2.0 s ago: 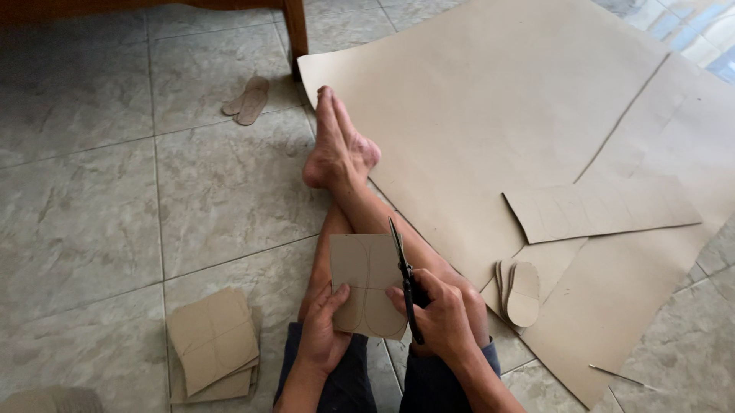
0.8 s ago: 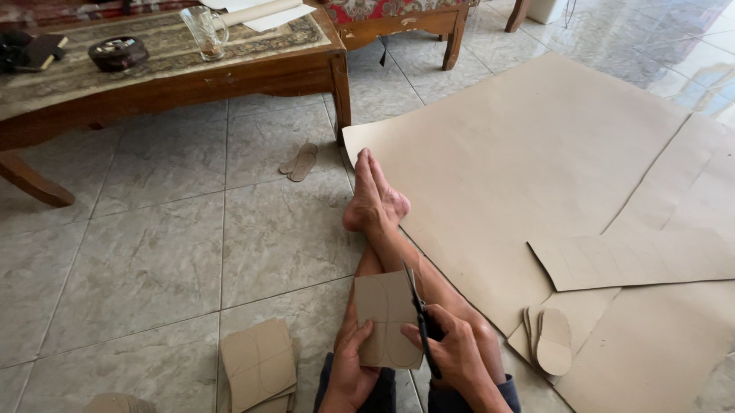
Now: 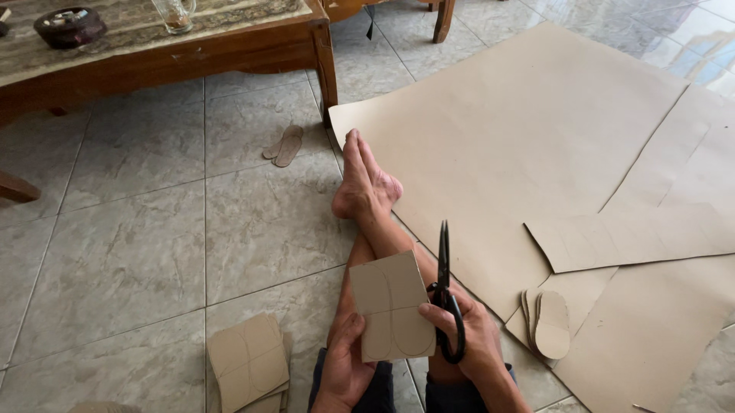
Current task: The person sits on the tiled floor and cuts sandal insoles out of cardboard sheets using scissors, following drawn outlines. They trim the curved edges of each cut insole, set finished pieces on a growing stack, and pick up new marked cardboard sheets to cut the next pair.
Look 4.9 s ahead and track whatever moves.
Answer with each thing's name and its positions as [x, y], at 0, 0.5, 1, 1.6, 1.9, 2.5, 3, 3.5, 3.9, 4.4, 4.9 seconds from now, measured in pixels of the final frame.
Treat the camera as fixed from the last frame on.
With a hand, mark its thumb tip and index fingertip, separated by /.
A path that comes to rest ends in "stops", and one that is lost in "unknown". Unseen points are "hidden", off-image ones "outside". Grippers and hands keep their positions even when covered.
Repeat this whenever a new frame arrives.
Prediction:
black scissors: [443, 291] [453, 291] [454, 296] outside outside outside outside outside outside outside outside
cardboard insole piece with gray backing: [392, 307] [397, 305] [398, 310] [332, 299] [356, 314] [372, 338] [369, 343] [379, 384] [381, 388] [391, 411] outside
left hand: [360, 315]/[371, 297] [370, 315]/[381, 304] [376, 322]/[390, 319] [348, 339]/[360, 341] [375, 372]/[385, 386] [386, 398]/[393, 412] [382, 405]/outside outside outside outside [371, 410]/outside
right hand: [427, 310]/[428, 307] [431, 307]/[435, 302] [435, 311]/[439, 310] outside outside outside outside outside outside outside outside

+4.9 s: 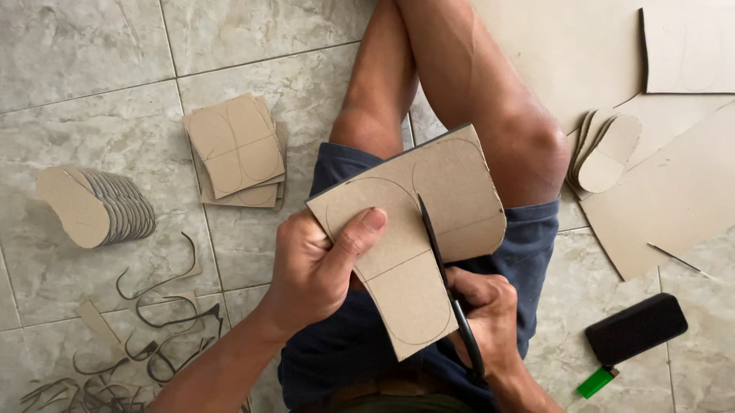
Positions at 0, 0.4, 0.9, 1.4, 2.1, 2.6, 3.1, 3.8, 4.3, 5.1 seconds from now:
black scissors: [448, 287] [447, 293] [449, 287] [446, 292] [446, 300] [442, 288] [450, 301] [447, 301] [446, 299] [445, 305]
cardboard insole piece with gray backing: [396, 247] [395, 271] [395, 287] [378, 298] [360, 304] [334, 249] [346, 273] [336, 267] [331, 262] [325, 239]
left hand: [379, 220]/[382, 246] [383, 234]/[388, 255] [395, 248]/[405, 253] [391, 253]/[397, 263] [386, 266]/[384, 281] [389, 249]/[404, 266] [387, 266]/[408, 273] [381, 256]/[401, 261] [377, 255]/[393, 254] [376, 258]/[380, 255]
right hand: [418, 297]/[430, 291] [431, 299]/[438, 293] [428, 302]/[432, 292] [424, 311]/[429, 301] [422, 318]/[425, 300] [424, 324]/[412, 287] [432, 337]/[419, 301] [434, 337]/[420, 304] [434, 336]/[425, 307] [441, 340]/[422, 304]

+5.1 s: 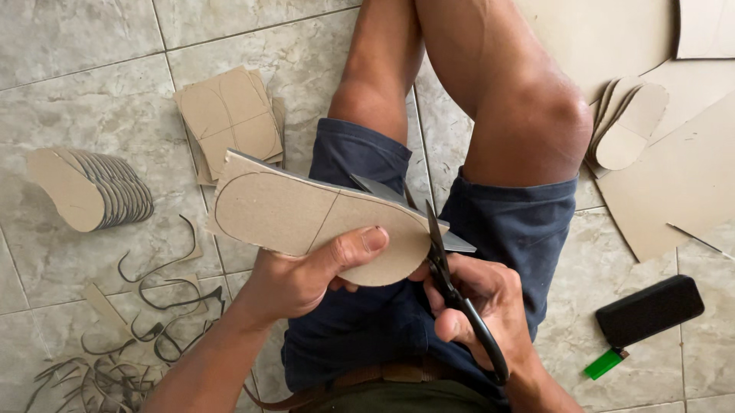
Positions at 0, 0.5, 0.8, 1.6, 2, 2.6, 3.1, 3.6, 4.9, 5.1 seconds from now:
black scissors: [450, 289] [460, 285] [463, 292] [464, 306] [469, 313] [484, 336] [461, 277] [467, 301] [460, 302] [458, 303]
cardboard insole piece with gray backing: [322, 220] [339, 201] [341, 199] [375, 216] [392, 241] [416, 273] [422, 300] [420, 306] [399, 330] [390, 331]
left hand: [376, 240]/[381, 236] [345, 207]/[351, 213] [347, 211]/[351, 220] [378, 226]/[379, 235] [395, 250]/[400, 253] [420, 271]/[428, 275] [412, 262]/[419, 266] [404, 259]/[418, 257] [411, 285]/[429, 278] [412, 286]/[429, 287]
right hand: [446, 328]/[426, 288] [449, 335]/[432, 289] [462, 350]/[445, 298] [437, 349]/[453, 315] [434, 320]/[447, 304] [439, 320]/[450, 301] [434, 324]/[440, 300] [432, 331]/[455, 327] [441, 329]/[443, 297] [427, 324]/[447, 303]

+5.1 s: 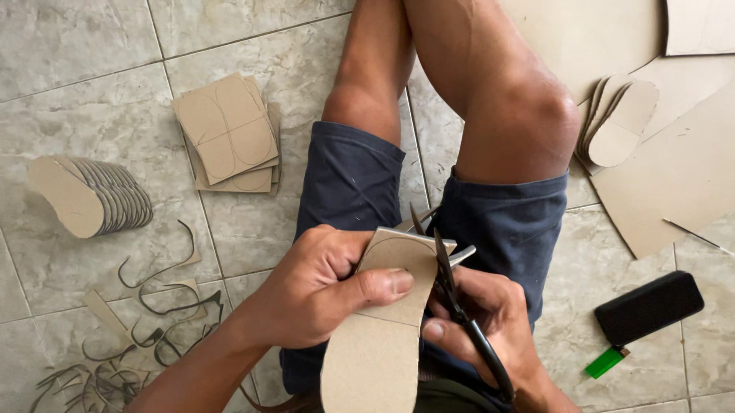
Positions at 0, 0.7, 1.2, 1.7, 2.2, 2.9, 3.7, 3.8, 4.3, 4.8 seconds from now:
black scissors: [452, 301] [459, 283] [452, 290] [448, 300] [447, 295] [443, 306] [469, 260] [465, 273] [516, 223] [486, 226]
cardboard insole piece with gray backing: [381, 327] [344, 270] [335, 273] [320, 268] [321, 249] [320, 229] [399, 220] [409, 229] [397, 221] [418, 205]
left hand: [402, 281]/[420, 282] [415, 264]/[420, 242] [389, 248]/[412, 255] [382, 258]/[390, 269] [386, 264]/[384, 275] [366, 261]/[357, 267] [374, 222]/[389, 197] [385, 230]/[399, 204] [378, 228]/[387, 211] [404, 225]/[411, 202]
right hand: [422, 322]/[442, 301] [438, 317]/[431, 276] [438, 332]/[422, 287] [433, 338]/[419, 300] [448, 342]/[416, 291] [430, 347]/[443, 317] [437, 276]/[435, 268] [433, 280]/[435, 264] [474, 240]/[462, 227] [464, 239]/[453, 247]

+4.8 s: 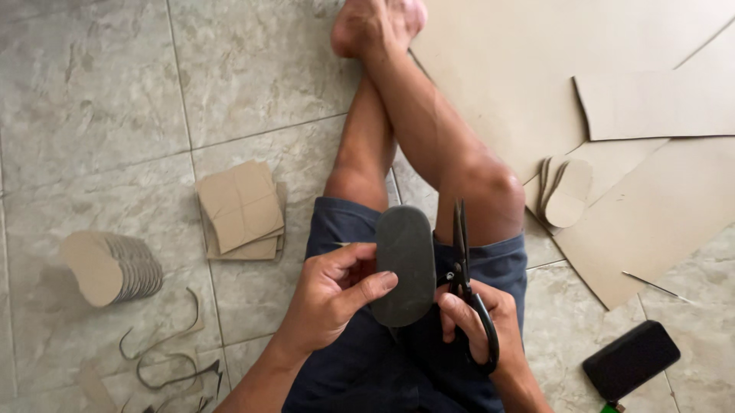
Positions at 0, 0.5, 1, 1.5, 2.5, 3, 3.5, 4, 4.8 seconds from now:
black scissors: [463, 283] [519, 285] outside [571, 259] [428, 267] [442, 320] [436, 352] [427, 332] [418, 342]
cardboard insole piece with gray backing: [404, 266] [450, 297] [693, 284] [572, 191] stops
cardboard piece with one insole outline: [403, 267] [403, 267] [403, 267] [373, 306] [385, 288] [356, 266] [383, 328] [380, 333] [356, 355]
left hand: [391, 281]/[397, 262] [423, 304]/[450, 279] [366, 326]/[373, 307] [300, 302]/[298, 298] [346, 281]/[328, 257] [344, 260]/[343, 229] [370, 287]/[381, 297] [374, 291]/[372, 311] [369, 312]/[378, 318]
right hand: [445, 295]/[437, 303] [478, 312]/[466, 304] [683, 324]/[680, 333] [543, 254]/[541, 255] [393, 291]/[400, 273] [416, 325]/[416, 339] [396, 339]/[392, 282] [396, 339]/[406, 327] [396, 360]/[398, 340]

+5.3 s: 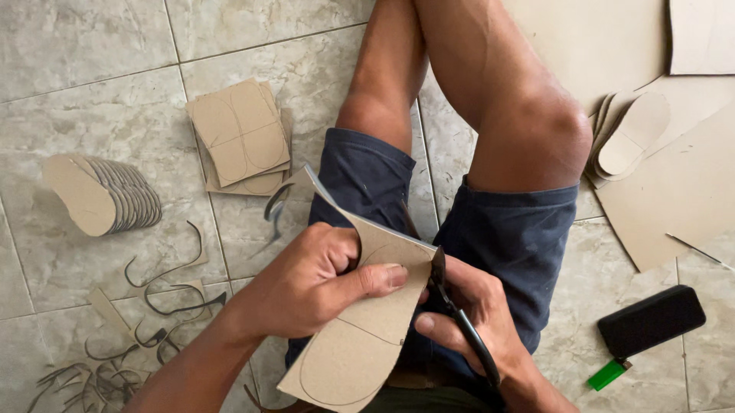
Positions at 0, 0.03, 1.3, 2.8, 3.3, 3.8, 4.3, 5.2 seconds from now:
black scissors: [450, 307] [450, 308] [452, 289] [452, 298] [451, 299] [452, 311] [466, 331] [455, 319]
cardboard piece with one insole outline: [362, 315] [358, 316] [331, 255] [338, 206] [366, 201] [385, 232] [392, 252] [409, 302]
left hand: [396, 280]/[408, 291] [395, 281]/[402, 293] [382, 250]/[391, 257] [382, 252]/[365, 266] [382, 228]/[387, 227] [399, 255]/[406, 254] [396, 246]/[405, 255] [408, 279]/[418, 291]
right hand: [425, 325]/[419, 293] [423, 325]/[421, 297] [437, 322]/[418, 280] [457, 342]/[424, 296] [442, 330]/[422, 285] [422, 323]/[429, 304] [428, 328]/[436, 309] [425, 321]/[425, 299]

